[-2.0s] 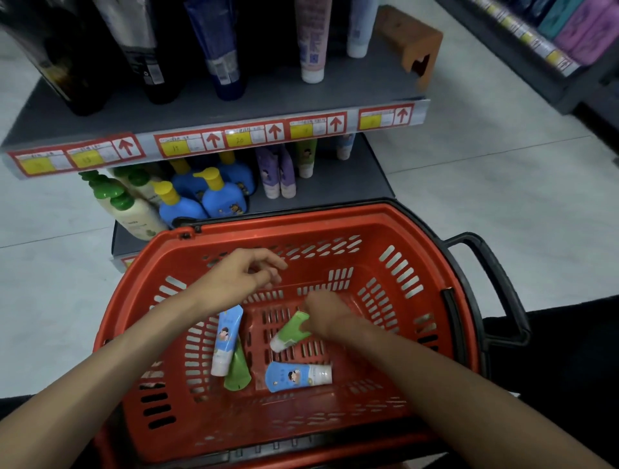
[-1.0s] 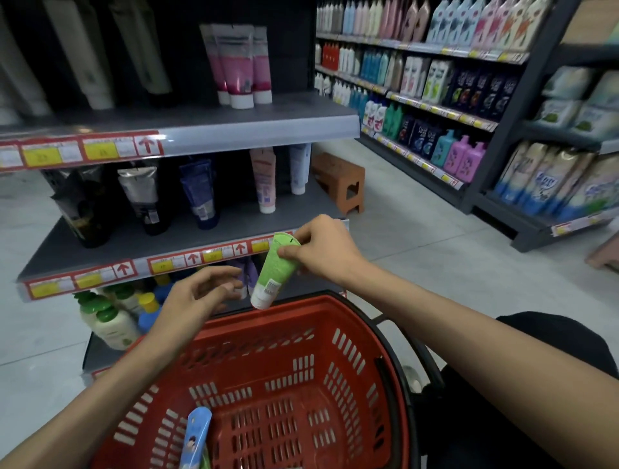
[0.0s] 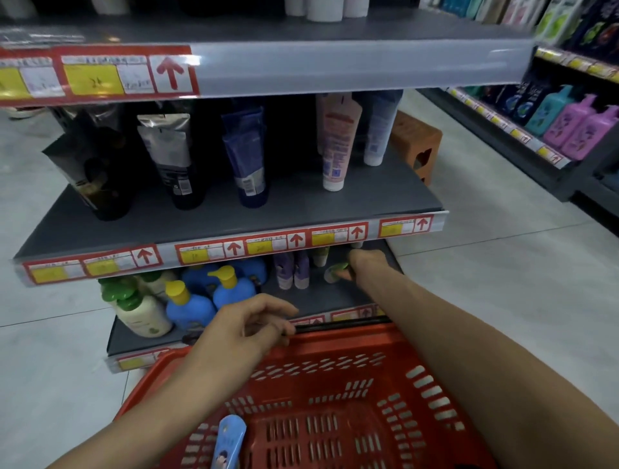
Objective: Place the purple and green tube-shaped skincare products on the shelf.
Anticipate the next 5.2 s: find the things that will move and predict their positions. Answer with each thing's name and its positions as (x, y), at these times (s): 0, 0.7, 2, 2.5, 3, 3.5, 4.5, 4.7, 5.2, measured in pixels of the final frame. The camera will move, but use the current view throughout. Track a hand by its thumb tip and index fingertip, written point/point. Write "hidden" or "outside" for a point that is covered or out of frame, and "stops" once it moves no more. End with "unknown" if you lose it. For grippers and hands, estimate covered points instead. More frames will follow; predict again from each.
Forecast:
green tube with white cap: (338, 272) (328, 264) (331, 258) stops
green tube with white cap: outside outside outside outside (255, 461) (341, 378) (333, 277) (325, 274) (320, 270)
left hand: (273, 324)/(295, 316) (265, 330)/(289, 322) (236, 388)/(256, 382) (228, 376)/(248, 368) (252, 371)/(272, 365) (269, 328)/(291, 323) (275, 321)/(296, 317) (272, 314)/(292, 310) (273, 316)/(293, 312)
right hand: (335, 263)/(350, 263) (332, 249)/(344, 246) outside outside (258, 467)/(277, 459) (373, 385)/(374, 391) (348, 265)/(351, 268) (348, 264)/(343, 264) (341, 261)/(339, 259)

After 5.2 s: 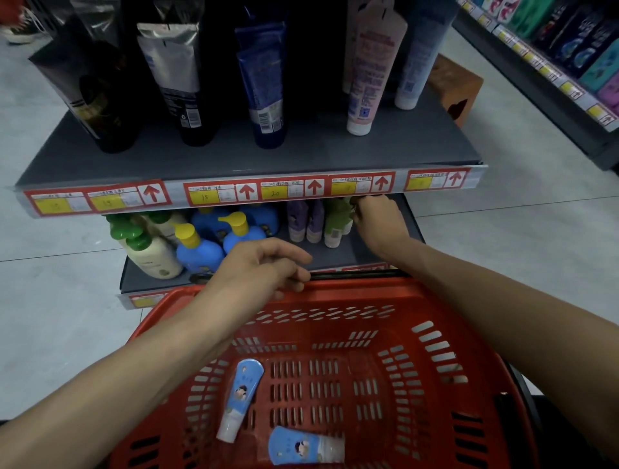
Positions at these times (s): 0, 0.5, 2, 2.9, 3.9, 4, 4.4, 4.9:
light blue cartoon tube: (240, 399) (240, 399) (237, 402) (401, 296) (408, 211) (399, 206) (391, 206) (389, 208)
left hand: (287, 264)/(309, 262) (292, 267)/(315, 265) (197, 329)/(217, 320) (293, 299)/(315, 298) (288, 304)/(310, 304) (286, 304)/(311, 304) (289, 302)/(313, 304) (305, 309)/(327, 308)
right hand: (358, 215)/(357, 214) (369, 225)/(372, 217) (233, 382)/(260, 364) (427, 279)/(431, 285) (418, 205)/(416, 202) (411, 203)/(410, 200) (423, 177)/(415, 184) (456, 268)/(453, 232)

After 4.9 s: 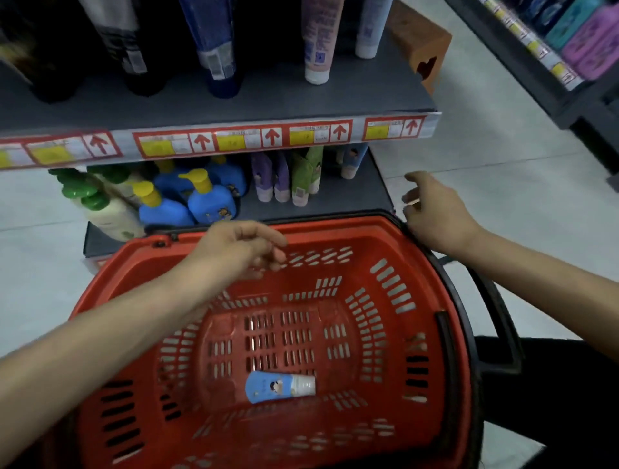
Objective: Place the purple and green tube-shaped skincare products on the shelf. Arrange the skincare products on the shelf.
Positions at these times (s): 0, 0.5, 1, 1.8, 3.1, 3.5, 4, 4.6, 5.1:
light blue cartoon tube: (280, 386) (280, 386) (267, 383) (400, 189) (345, 168) stops
red plastic shopping basket: (271, 353) (271, 353) (271, 353) (271, 353) (271, 353) (271, 353) (266, 355) (165, 380) (122, 385)
left hand: (264, 248)/(285, 247) (234, 259)/(257, 255) (209, 272)/(231, 265) (257, 265)/(280, 262) (248, 265)/(269, 263) (245, 262)/(266, 262) (162, 297)/(177, 289) (181, 329)/(186, 306) (215, 305)/(225, 281)
right hand: (409, 209)/(409, 177) (285, 323)/(274, 321) (277, 389)/(275, 372) (385, 202)/(390, 190) (342, 169)/(349, 165) (353, 175)/(370, 184) (380, 211)/(382, 240) (273, 300)/(266, 283) (242, 302)/(248, 297)

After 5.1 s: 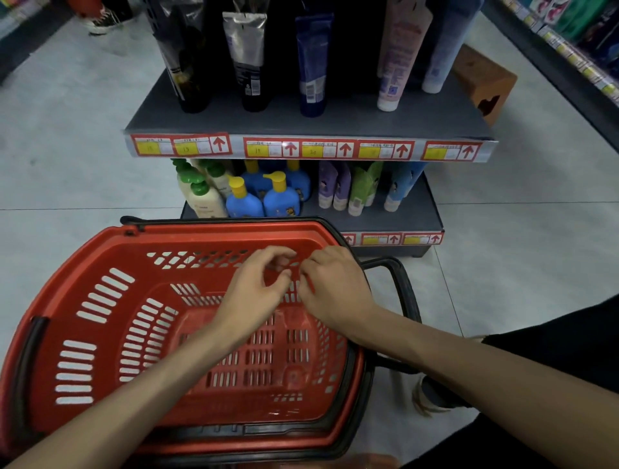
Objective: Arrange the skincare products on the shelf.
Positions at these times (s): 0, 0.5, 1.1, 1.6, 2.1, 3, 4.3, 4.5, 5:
light blue cartoon tube: (400, 177) (400, 177) (400, 177) (400, 177) (400, 177) (400, 177) (410, 172) (410, 171) (409, 166)
red plastic shopping basket: (198, 334) (163, 325) (130, 297) (145, 300) (235, 334) (315, 354) (331, 336) stops
left hand: (286, 274)/(298, 255) (263, 271)/(282, 249) (217, 264)/(240, 240) (203, 251)/(214, 237) (260, 270)/(273, 261) (359, 226)/(370, 223) (408, 213)/(400, 214) (409, 209)/(396, 210) (408, 191)/(398, 189)
right hand: (305, 277)/(309, 277) (279, 287)/(279, 278) (219, 269)/(217, 263) (251, 309)/(262, 290) (343, 306)/(343, 297) (406, 290)/(415, 292) (407, 195)/(420, 182) (399, 194)/(410, 186) (400, 183)/(402, 183)

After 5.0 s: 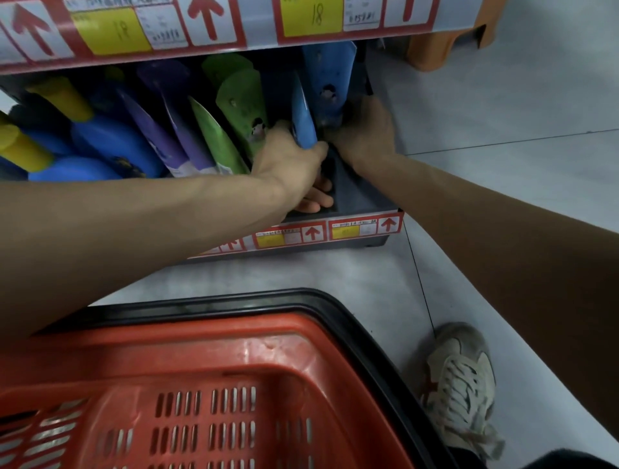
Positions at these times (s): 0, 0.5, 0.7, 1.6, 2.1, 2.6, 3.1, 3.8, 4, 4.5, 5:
green tube with white cap: (247, 114) (247, 114) (247, 114) (247, 114) (247, 114) (247, 114) (247, 114) (251, 114) (255, 108) (256, 99) (250, 105)
light blue cartoon tube: (329, 87) (336, 90) (327, 90) (318, 75) stops
light blue cartoon tube: (304, 118) (306, 125) (306, 122) (308, 125) (321, 118) (333, 108) stops
left hand: (321, 139)/(307, 135) (316, 163)/(301, 149) (321, 162)/(300, 152) (308, 168)/(310, 154) (325, 168)/(314, 164) (325, 163)/(314, 151) (283, 225)/(290, 220) (218, 226)/(227, 227) (218, 227)/(228, 228) (217, 223)/(227, 223) (218, 223)/(226, 220)
right hand: (324, 125)/(331, 125) (329, 135)/(339, 112) (320, 133)/(332, 118) (345, 160)/(346, 142) (318, 156)/(331, 143) (339, 144)/(339, 126) (283, 174)/(289, 160) (254, 160)/(261, 150) (249, 145)/(258, 142) (261, 129)/(267, 121) (255, 151)/(266, 144)

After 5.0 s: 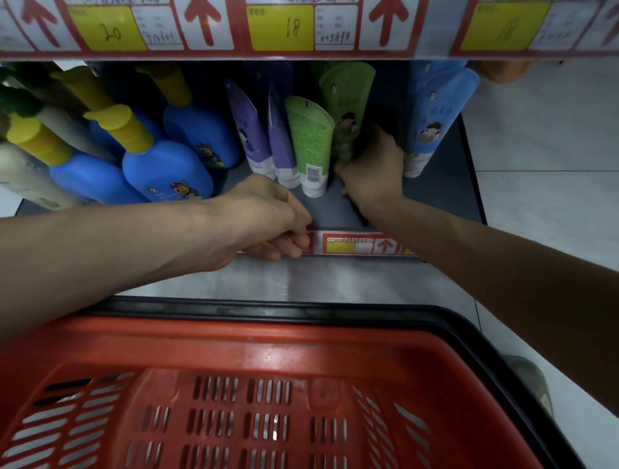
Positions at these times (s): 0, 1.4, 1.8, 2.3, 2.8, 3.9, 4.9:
green tube with white cap: (346, 106) (340, 87) stops
green tube with white cap: (310, 145) (341, 141) (355, 139) (346, 127) stops
purple tube with white cap: (251, 130) (251, 130) (251, 130) (251, 130) (251, 130) (248, 149) (247, 158)
purple tube with white cap: (281, 137) (281, 137) (281, 137) (281, 137) (281, 137) (287, 119) (288, 106)
left hand: (301, 225)/(308, 222) (298, 222)/(306, 223) (300, 228)/(309, 220) (300, 233)/(307, 242) (252, 198)/(251, 195) (263, 156)/(246, 142) (256, 183)/(247, 173)
right hand: (337, 153)/(347, 146) (331, 180)/(346, 170) (339, 192)/(363, 174) (286, 228)/(304, 241) (264, 180)/(293, 188) (284, 180)/(293, 171) (290, 163)/(288, 165)

